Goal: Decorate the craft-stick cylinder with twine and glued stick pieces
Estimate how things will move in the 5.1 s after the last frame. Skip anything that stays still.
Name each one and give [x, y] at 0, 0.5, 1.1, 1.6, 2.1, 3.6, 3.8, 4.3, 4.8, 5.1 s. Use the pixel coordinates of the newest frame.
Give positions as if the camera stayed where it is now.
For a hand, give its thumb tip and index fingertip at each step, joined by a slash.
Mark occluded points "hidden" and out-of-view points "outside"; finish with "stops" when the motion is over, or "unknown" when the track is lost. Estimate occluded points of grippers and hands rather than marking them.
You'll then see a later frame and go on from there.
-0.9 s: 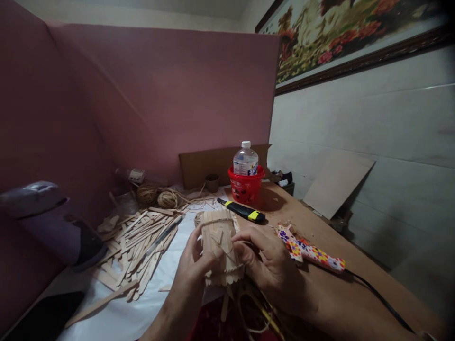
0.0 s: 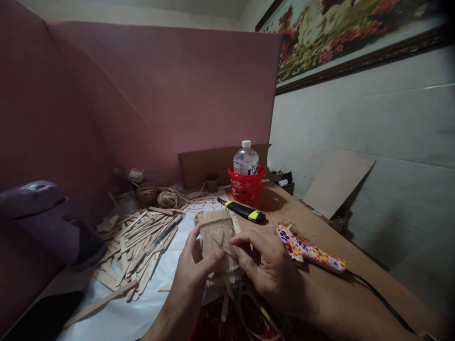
craft-stick cylinder: [218, 247] [217, 248] [209, 242] [210, 240] [211, 243] [213, 242] [214, 242] [213, 242] [181, 225] [186, 227]
length of jute twine: [242, 301] [242, 300] [269, 279] [251, 272] [234, 289] [264, 239] [272, 242] [278, 267] [214, 254] [219, 269]
left hand: [224, 245]/[210, 222] [229, 246]/[208, 220] [212, 236]/[201, 224] [211, 237]/[200, 219] [207, 236]/[205, 219] [211, 236]/[205, 219] [212, 238]/[207, 224] [212, 239]/[208, 227] [189, 223]/[169, 212] [199, 237]/[175, 210]
right hand: [237, 249]/[231, 251] [233, 254]/[232, 258] [265, 210]/[261, 212] [237, 238]/[233, 236] [228, 247]/[229, 249] [264, 208]/[273, 210] [257, 221]/[266, 222] [238, 225]/[252, 238] [230, 222]/[239, 230] [241, 225]/[246, 249]

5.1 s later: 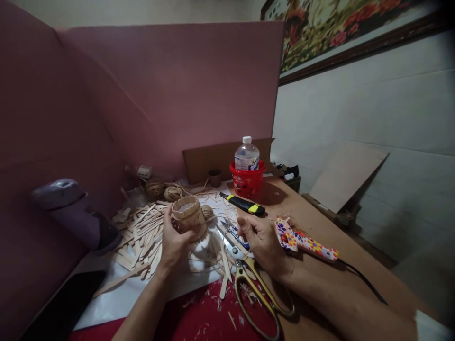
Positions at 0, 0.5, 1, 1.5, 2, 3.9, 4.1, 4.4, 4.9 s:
length of jute twine: [217, 254] [226, 254] [240, 259] [237, 249] [232, 273] [216, 263] [216, 260] [214, 256] [217, 248]
left hand: [201, 227]/[179, 203] [184, 229]/[189, 228] [236, 231]/[241, 241] [236, 241]/[243, 246] [228, 242]/[229, 254] unknown
right hand: [237, 216]/[242, 238] [230, 230]/[239, 236] [242, 227]/[244, 236] [235, 236]/[240, 245] [231, 243]/[234, 250] [235, 233]/[241, 249] [234, 232]/[240, 248] stops

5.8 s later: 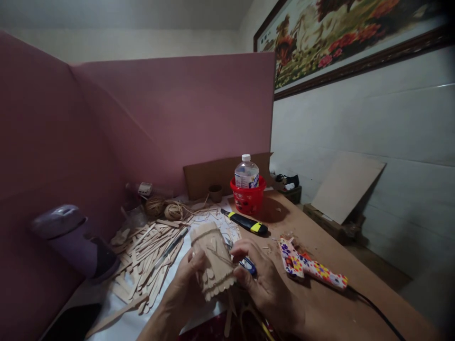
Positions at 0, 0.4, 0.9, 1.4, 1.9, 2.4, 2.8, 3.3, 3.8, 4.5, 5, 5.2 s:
craft-stick cylinder: [213, 260] [217, 261] [216, 259] [220, 261] [222, 264] [220, 263] [221, 263] [222, 267] [222, 270] stops
length of jute twine: [230, 263] [230, 265] [232, 267] [246, 308] [247, 313] [247, 311] [248, 313] [248, 313] [248, 316] stops
left hand: [208, 250]/[215, 245] [212, 249]/[225, 252] [220, 257]/[221, 250] [225, 261]/[226, 251] [229, 261]/[226, 245] [224, 261]/[222, 243] [227, 261]/[225, 241] [233, 269]/[222, 242] [231, 272]/[216, 239] [229, 263]/[222, 241] [233, 268]/[221, 242] [233, 268]/[222, 244]
right hand: [237, 268]/[233, 259] [232, 266]/[235, 271] [237, 264]/[237, 266] [241, 270]/[229, 270] [239, 277]/[228, 274] [242, 266]/[234, 269] [245, 267]/[235, 273] [243, 272]/[233, 275] [245, 266]/[236, 270] [242, 273]/[235, 276] [241, 270]/[234, 272] [240, 268]/[235, 271]

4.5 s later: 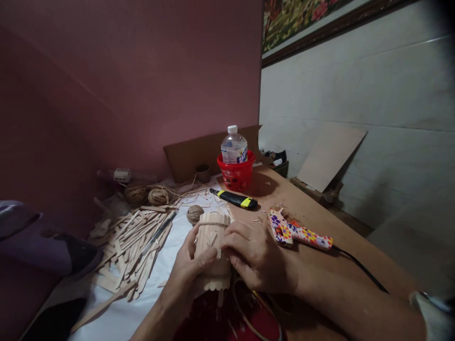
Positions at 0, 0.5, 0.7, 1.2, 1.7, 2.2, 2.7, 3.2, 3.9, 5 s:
left hand: [216, 243]/[209, 221] [221, 247]/[208, 222] [220, 247]/[209, 224] [216, 247]/[211, 226] [207, 236]/[212, 225] [217, 246]/[211, 225] [213, 246]/[208, 227] stops

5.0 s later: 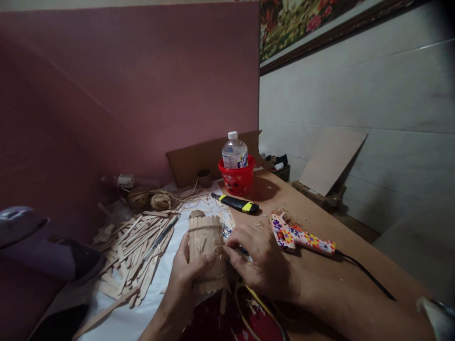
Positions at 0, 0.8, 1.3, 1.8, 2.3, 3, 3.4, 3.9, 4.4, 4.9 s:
craft-stick cylinder: [207, 254] [202, 253] [202, 254] [201, 253] [202, 256] [202, 256] [204, 257] [207, 262] stops
length of jute twine: [240, 296] [239, 279] [237, 301] [236, 316] [241, 300] [246, 298] [248, 303] [246, 316] stops
left hand: [216, 248]/[209, 230] [211, 248]/[204, 228] [210, 250]/[202, 229] [206, 248]/[202, 229] [210, 252]/[205, 231] [215, 254]/[201, 226] [221, 255]/[199, 224] [219, 258]/[205, 225] [218, 264]/[217, 232] [211, 244]/[215, 229]
right hand: [229, 248]/[230, 253] [237, 247]/[243, 259] [220, 258]/[217, 270] [216, 267]/[218, 277] [221, 249]/[219, 254] [228, 247]/[222, 247] [225, 260]/[225, 251] [221, 259]/[223, 257] [229, 258]/[223, 266] [226, 252]/[225, 260]

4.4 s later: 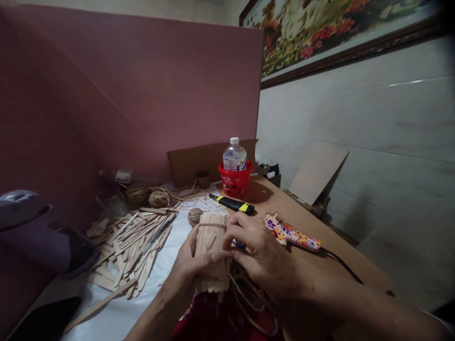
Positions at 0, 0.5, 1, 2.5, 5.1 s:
craft-stick cylinder: [212, 251] [213, 253] [215, 253] [214, 258] [174, 241]
left hand: [223, 250]/[220, 225] [217, 233]/[218, 223] [215, 233]/[221, 228] [225, 251]/[220, 232] [177, 227]/[177, 220]
right hand: [231, 248]/[226, 253] [229, 242]/[228, 249] [231, 248]/[229, 256] [225, 250]/[231, 250] outside

